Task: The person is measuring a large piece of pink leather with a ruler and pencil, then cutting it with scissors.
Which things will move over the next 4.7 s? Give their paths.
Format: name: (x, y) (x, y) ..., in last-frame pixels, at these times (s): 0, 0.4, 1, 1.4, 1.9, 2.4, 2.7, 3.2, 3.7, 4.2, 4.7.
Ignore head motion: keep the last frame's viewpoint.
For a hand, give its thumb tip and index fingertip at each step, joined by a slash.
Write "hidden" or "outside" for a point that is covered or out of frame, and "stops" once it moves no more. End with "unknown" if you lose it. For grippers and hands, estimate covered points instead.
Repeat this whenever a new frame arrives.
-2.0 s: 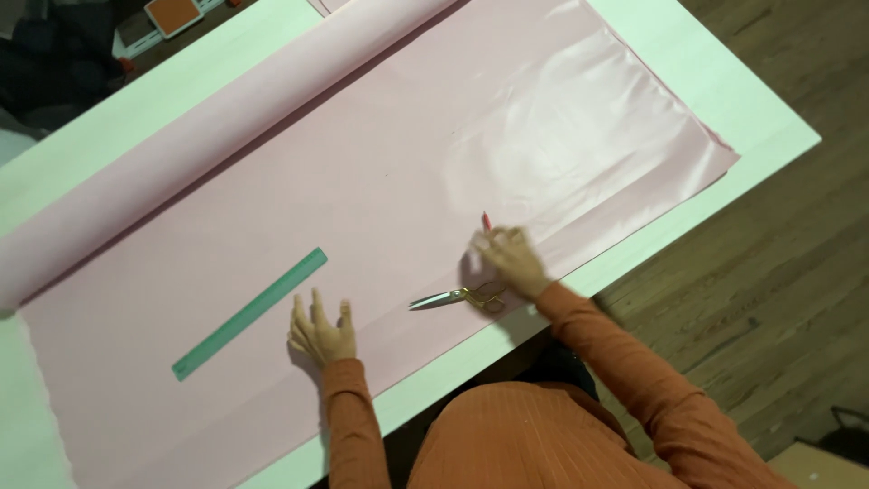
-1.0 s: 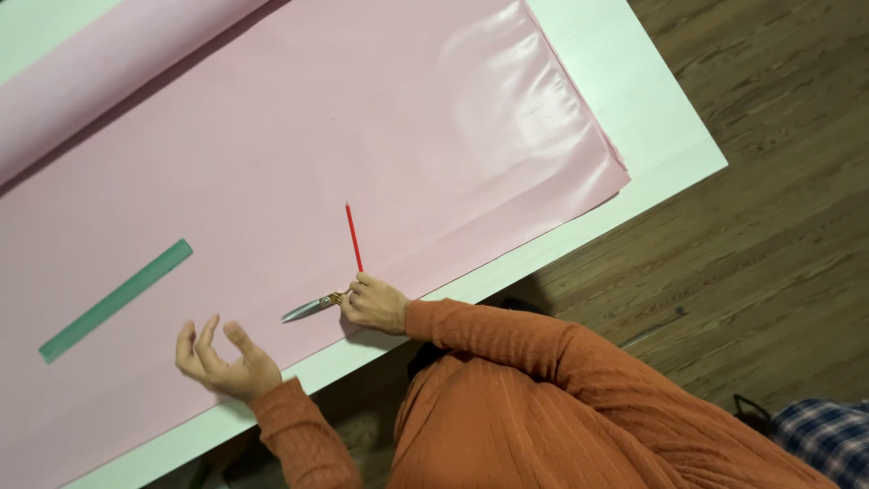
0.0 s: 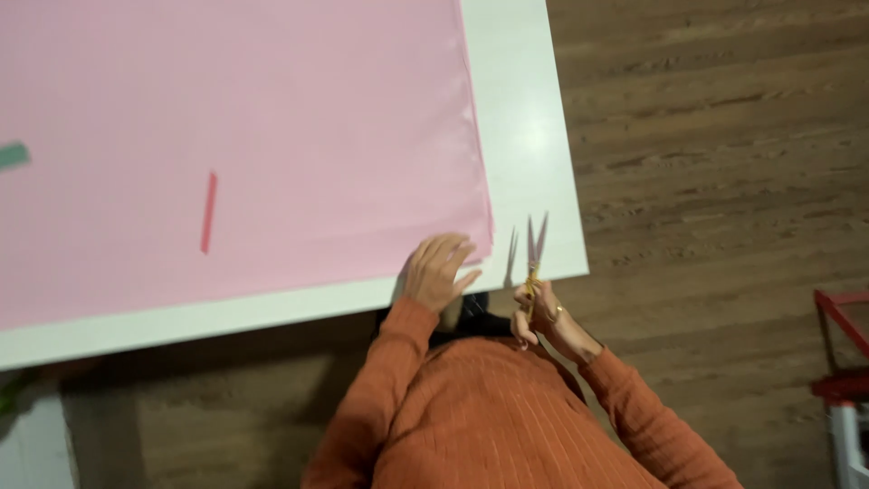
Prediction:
gold-handled scissors: (534, 269) (504, 276) (498, 264) (500, 263) (500, 261) (502, 260) (501, 255) (502, 253) (501, 248) (501, 246) (501, 241)
left hand: (476, 266)/(467, 248) (473, 238)/(477, 232) (484, 237)/(483, 228) (489, 237)/(484, 226) (486, 233)/(486, 226) stops
right hand: (549, 281)/(522, 305) (513, 286)/(512, 313) (500, 280)/(493, 297) (505, 282)/(497, 300) (501, 284)/(499, 300) (504, 280)/(499, 296) (503, 274)/(500, 290) (500, 277)/(500, 290) (502, 265)/(500, 283) (498, 266)/(487, 271) (501, 258)/(488, 271)

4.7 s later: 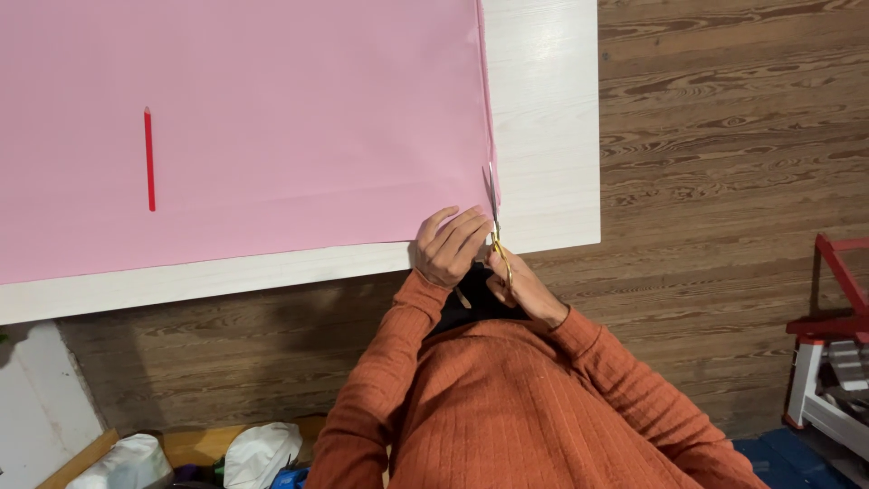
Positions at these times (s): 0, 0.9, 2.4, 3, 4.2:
gold-handled scissors: (497, 228) (500, 217) (504, 190) (507, 178) (505, 158)
right hand: (495, 252)/(477, 258) (493, 244)/(474, 236) (503, 208)/(487, 229) (502, 198)/(489, 220) (495, 179)/(486, 190)

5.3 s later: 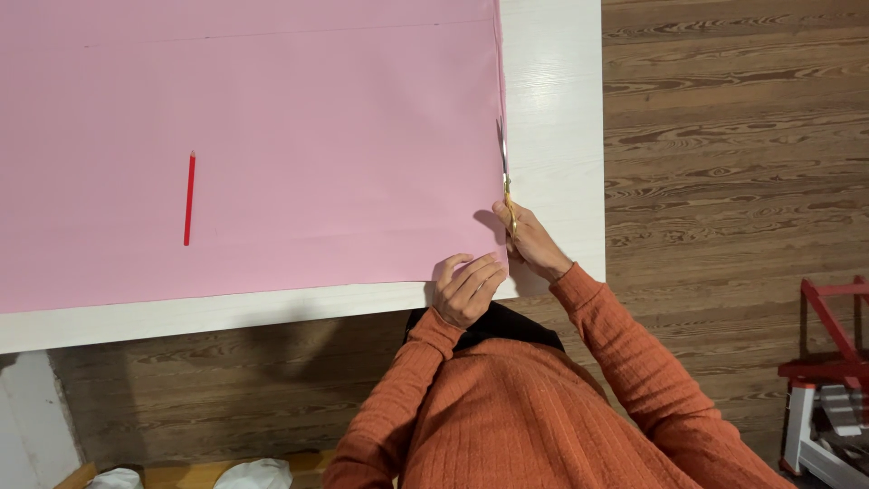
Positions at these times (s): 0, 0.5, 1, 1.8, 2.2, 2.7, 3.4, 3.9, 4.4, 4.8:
gold-handled scissors: (506, 182) (503, 177) (506, 170) (505, 162) (505, 155) (507, 154) (508, 152) (507, 144) (505, 126) (510, 120)
left hand: (499, 272)/(503, 271) (496, 275)/(502, 274) (499, 278)/(504, 276) (496, 285)/(502, 282) (498, 288)/(501, 285) (499, 290)/(495, 283) (502, 302)/(512, 252) stops
right hand: (497, 204)/(498, 221) (500, 192)/(496, 216) (497, 191)/(501, 212) (502, 174)/(499, 200) (496, 170)/(498, 194) (506, 169)/(513, 200) (505, 164)/(499, 192) (499, 158)/(504, 185) (504, 140)/(504, 172) (502, 137)/(506, 166)

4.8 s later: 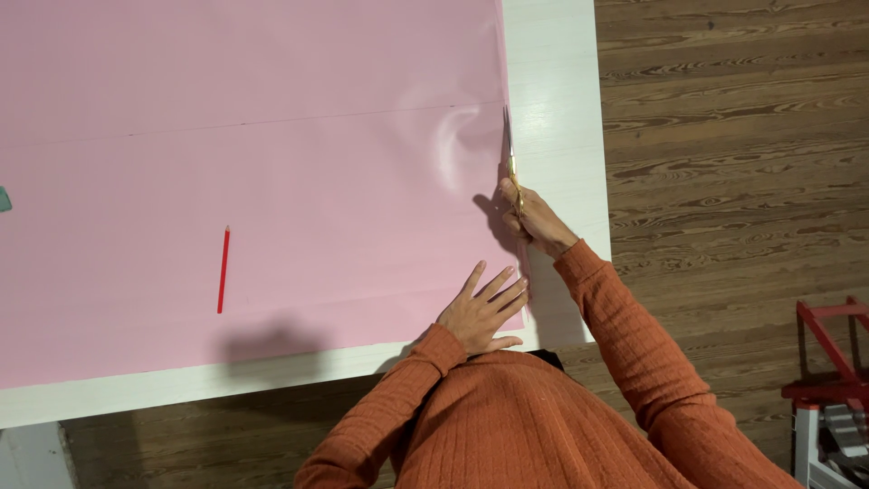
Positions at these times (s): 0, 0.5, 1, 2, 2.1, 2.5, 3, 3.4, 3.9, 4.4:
gold-handled scissors: (512, 164) (514, 150) (514, 147) (514, 127) (513, 126) (518, 117) (519, 109) (520, 96) (519, 90) (520, 73)
left hand: (519, 346)/(527, 292) (519, 348)/(528, 293) (520, 347)/(529, 292) (512, 343)/(531, 298) (514, 348)/(530, 301) (508, 319)/(535, 303) (514, 336)/(536, 307) (513, 338)/(536, 311) (512, 324)/(536, 310) (513, 324)/(534, 311)
right hand: (505, 181)/(511, 207) (512, 163)/(505, 196) (506, 164)/(514, 189) (511, 144)/(511, 176) (513, 140)/(513, 173) (514, 130)/(514, 165) (510, 125)/(516, 157) (515, 108)/(513, 148) (509, 101)/(515, 138) (516, 82)/(518, 124)

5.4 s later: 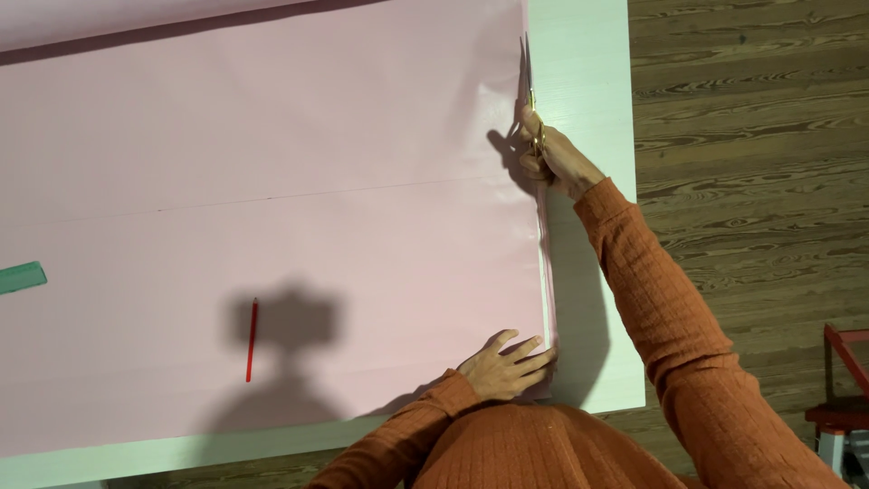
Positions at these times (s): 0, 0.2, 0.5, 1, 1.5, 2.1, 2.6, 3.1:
gold-handled scissors: (532, 99) (531, 97) (533, 92) (535, 83) (539, 75) (538, 64) (539, 55) (527, 61)
left hand: (531, 378)/(538, 367) (531, 377)/(536, 368) (532, 379)/(538, 370) (533, 384)/(555, 373) (527, 383)/(549, 377) (526, 390)/(550, 382) (529, 391)/(555, 385) (521, 390)/(548, 385)
right hand: (529, 107)/(540, 144) (525, 107)/(536, 142) (522, 105)/(535, 137) (532, 89)/(544, 128) (532, 82)/(541, 120) (536, 70)/(541, 113) (532, 59)/(538, 100) (522, 68)/(528, 116)

